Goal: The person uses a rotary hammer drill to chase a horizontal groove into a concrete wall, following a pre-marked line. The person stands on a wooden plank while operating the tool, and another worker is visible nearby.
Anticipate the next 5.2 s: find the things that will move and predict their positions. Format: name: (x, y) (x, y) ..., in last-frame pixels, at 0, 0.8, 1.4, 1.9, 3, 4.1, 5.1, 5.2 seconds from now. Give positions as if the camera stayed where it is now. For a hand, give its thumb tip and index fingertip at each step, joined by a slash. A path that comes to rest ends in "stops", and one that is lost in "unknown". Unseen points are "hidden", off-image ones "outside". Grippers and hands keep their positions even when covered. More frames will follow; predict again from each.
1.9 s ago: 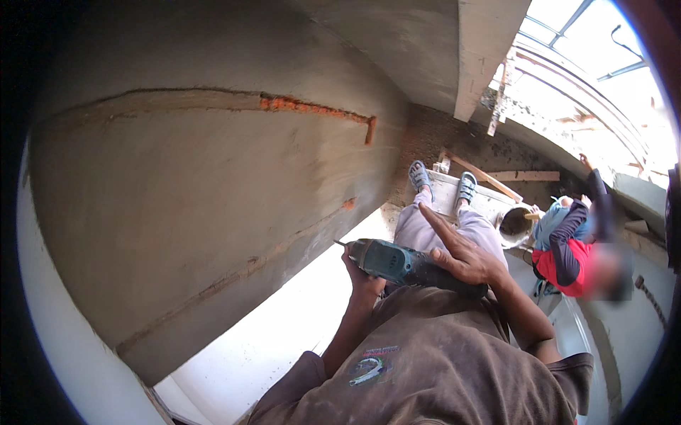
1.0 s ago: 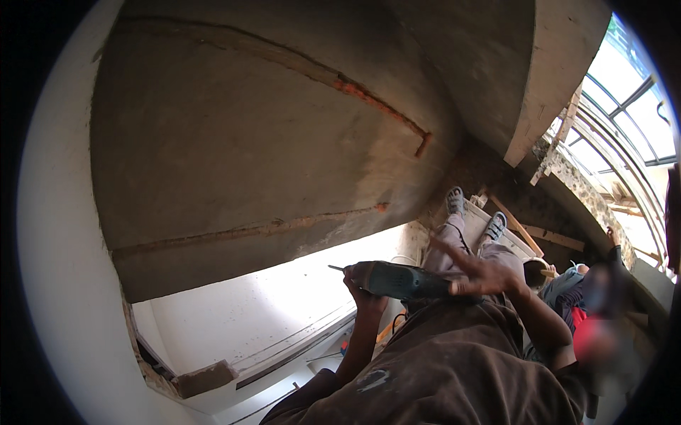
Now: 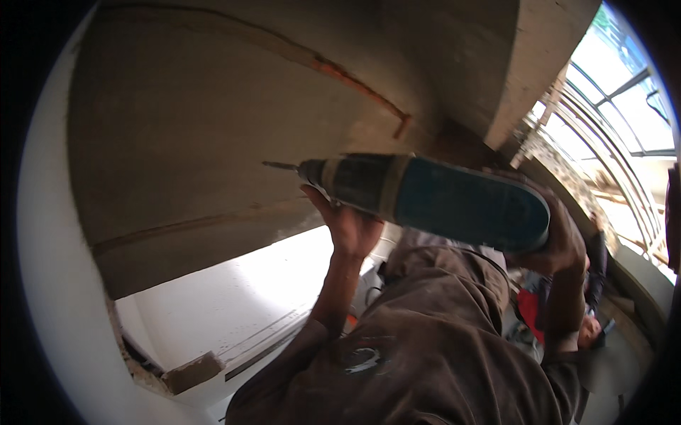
blue and black rotary hammer drill: (426, 195) (443, 217) (415, 212) (396, 148) (391, 141) (347, 129) (381, 144) (382, 142)
left hand: (310, 188)/(348, 155) (390, 217)/(409, 206) (362, 180)/(386, 169) (336, 103)/(369, 100) (339, 105)/(364, 105) (308, 95)/(341, 96) (329, 105)/(360, 106) (330, 104)/(361, 106)
right hand: (510, 262)/(491, 180) (512, 259)/(507, 222) (459, 282)/(463, 211) (428, 233)/(447, 165) (419, 220)/(433, 167) (364, 208)/(385, 137) (404, 235)/(429, 177) (407, 232)/(430, 173)

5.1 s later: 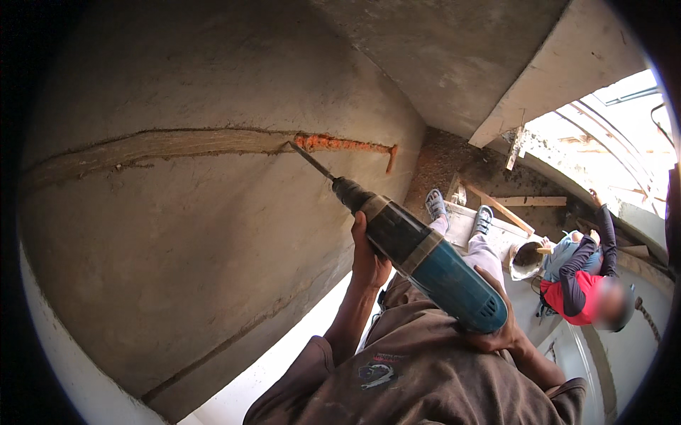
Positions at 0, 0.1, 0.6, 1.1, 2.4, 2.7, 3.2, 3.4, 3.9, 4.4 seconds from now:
blue and black rotary hammer drill: (424, 253) (424, 250) (397, 236) (424, 252) (384, 253) (418, 263) (396, 262) (386, 262) (414, 273) (386, 271)
left hand: (349, 213)/(382, 203) (349, 212)/(382, 202) (331, 196)/(366, 188) (347, 213)/(377, 201) (303, 198)/(349, 188) (330, 202)/(367, 194) (308, 208)/(355, 201) (309, 202)/(355, 198) (320, 218)/(365, 207) (306, 211)/(352, 206)
right hand: (467, 338)/(475, 271) (469, 335)/(476, 267) (445, 321)/(449, 248) (474, 334)/(476, 260) (443, 349)/(446, 265) (472, 338)/(481, 268) (451, 347)/(450, 269) (439, 352)/(441, 271) (469, 348)/(473, 277) (442, 353)/(447, 276)

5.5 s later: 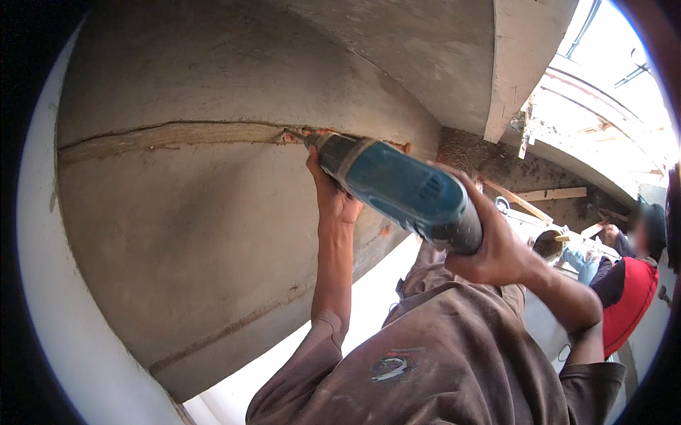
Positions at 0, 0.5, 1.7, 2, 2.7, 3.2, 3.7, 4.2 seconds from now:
blue and black rotary hammer drill: (385, 181) (384, 222) (376, 198) (388, 223) (341, 249) (412, 197) (387, 136) (396, 186)
left hand: (311, 149)/(341, 137) (307, 183)/(346, 172) (297, 163)/(330, 148) (307, 183)/(341, 170) (279, 198)/(323, 181) (320, 163)/(353, 151) (285, 127)/(321, 108) (308, 152)/(342, 140)
right hand: (452, 260)/(433, 169) (446, 306)/(437, 216) (433, 287)/(418, 189) (447, 306)/(441, 218) (391, 338)/(384, 248) (479, 291)/(468, 196) (473, 218)/(449, 112) (466, 275)/(455, 176)

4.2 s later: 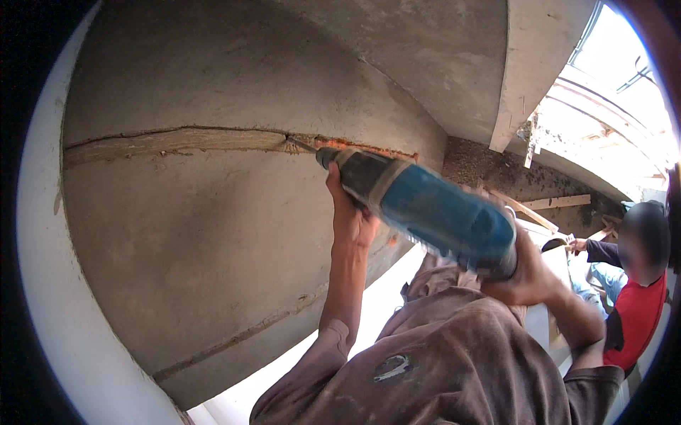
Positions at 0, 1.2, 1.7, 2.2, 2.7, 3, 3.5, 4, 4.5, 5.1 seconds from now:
blue and black rotary hammer drill: (413, 202) (418, 215) (403, 142) (407, 207) (385, 262) (356, 264) (412, 220) (416, 213) (403, 196) (397, 247)
left hand: (321, 167)/(356, 154) (314, 178)/(349, 159) (286, 143)/(329, 120) (303, 174)/(343, 155) (292, 212)/(340, 190) (278, 207)/(326, 189) (307, 180)/(342, 161) (307, 175)/(343, 155) (308, 165)/(339, 149) (301, 207)/(339, 190)
right hand: (484, 287)/(472, 191) (483, 300)/(473, 205) (500, 237)/(476, 115) (480, 299)/(457, 194) (454, 343)/(446, 249) (423, 348)/(409, 256) (493, 314)/(469, 207) (498, 304)/(477, 198) (473, 282)/(457, 186) (462, 335)/(457, 238)

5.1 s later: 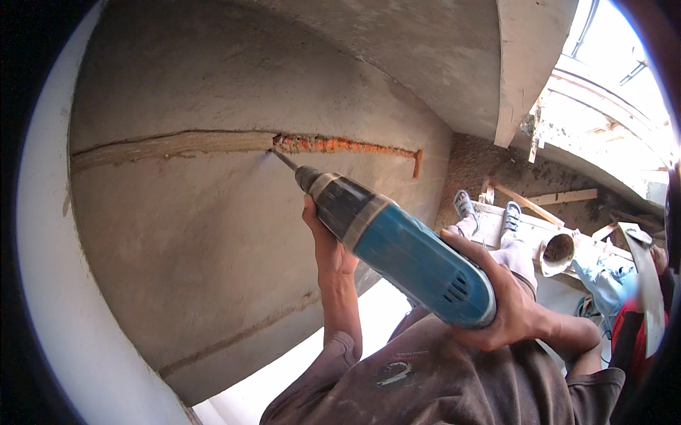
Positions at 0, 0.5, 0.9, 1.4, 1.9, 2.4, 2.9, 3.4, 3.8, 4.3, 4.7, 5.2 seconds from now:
blue and black rotary hammer drill: (392, 241) (387, 214) (430, 239) (410, 230) (398, 205) (390, 231) (368, 225) (371, 235) (368, 235) (343, 241) (347, 234) (355, 258)
left hand: (301, 201)/(339, 185) (305, 183)/(338, 169) (347, 198)/(380, 189) (340, 186)/(376, 182) (331, 168)/(362, 162) (324, 193)/(363, 186) (315, 190)/(358, 183) (312, 196)/(353, 187) (310, 193)/(353, 184) (299, 195)/(338, 183) (301, 196)/(342, 180) (298, 207)/(338, 193)
right hand: (455, 331)/(449, 232) (447, 306)/(446, 206) (480, 320)/(486, 242) (456, 310)/(462, 237) (437, 275)/(436, 205) (436, 307)/(437, 230) (415, 299)/(406, 228) (422, 310)/(410, 240) (419, 308)/(410, 235) (388, 317)/(371, 243) (397, 313)/(373, 238) (403, 349)/(392, 273)

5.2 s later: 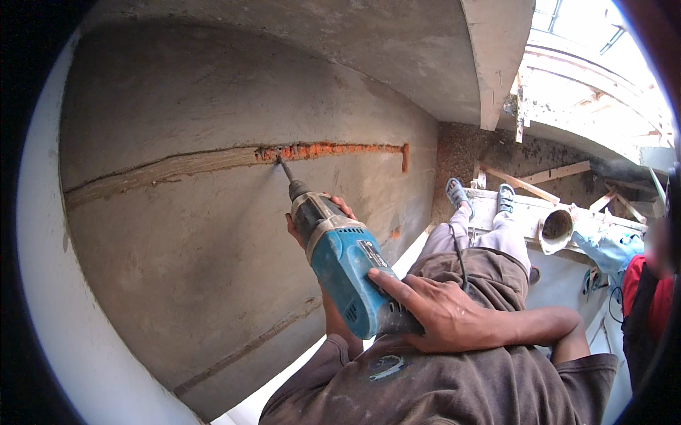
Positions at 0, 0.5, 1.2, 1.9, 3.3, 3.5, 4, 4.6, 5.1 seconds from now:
blue and black rotary hammer drill: (343, 257) (342, 255) (374, 238) (338, 242) (335, 261) (348, 239) (374, 201) (351, 168) (376, 238)
left hand: (285, 215)/(322, 196) (283, 212)/(320, 192) (301, 209)/(345, 196) (280, 210)/(325, 187) (261, 215)/(305, 190) (272, 204)/(308, 183) (271, 173)/(306, 153) (255, 162)/(289, 136) (280, 208)/(312, 187)
right hand: (398, 342)/(378, 268) (402, 338)/(378, 266) (437, 305)/(422, 237) (406, 314)/(376, 243) (407, 335)/(380, 262) (424, 308)/(399, 236) (463, 277)/(427, 185) (442, 243)/(394, 142) (453, 312)/(438, 236)

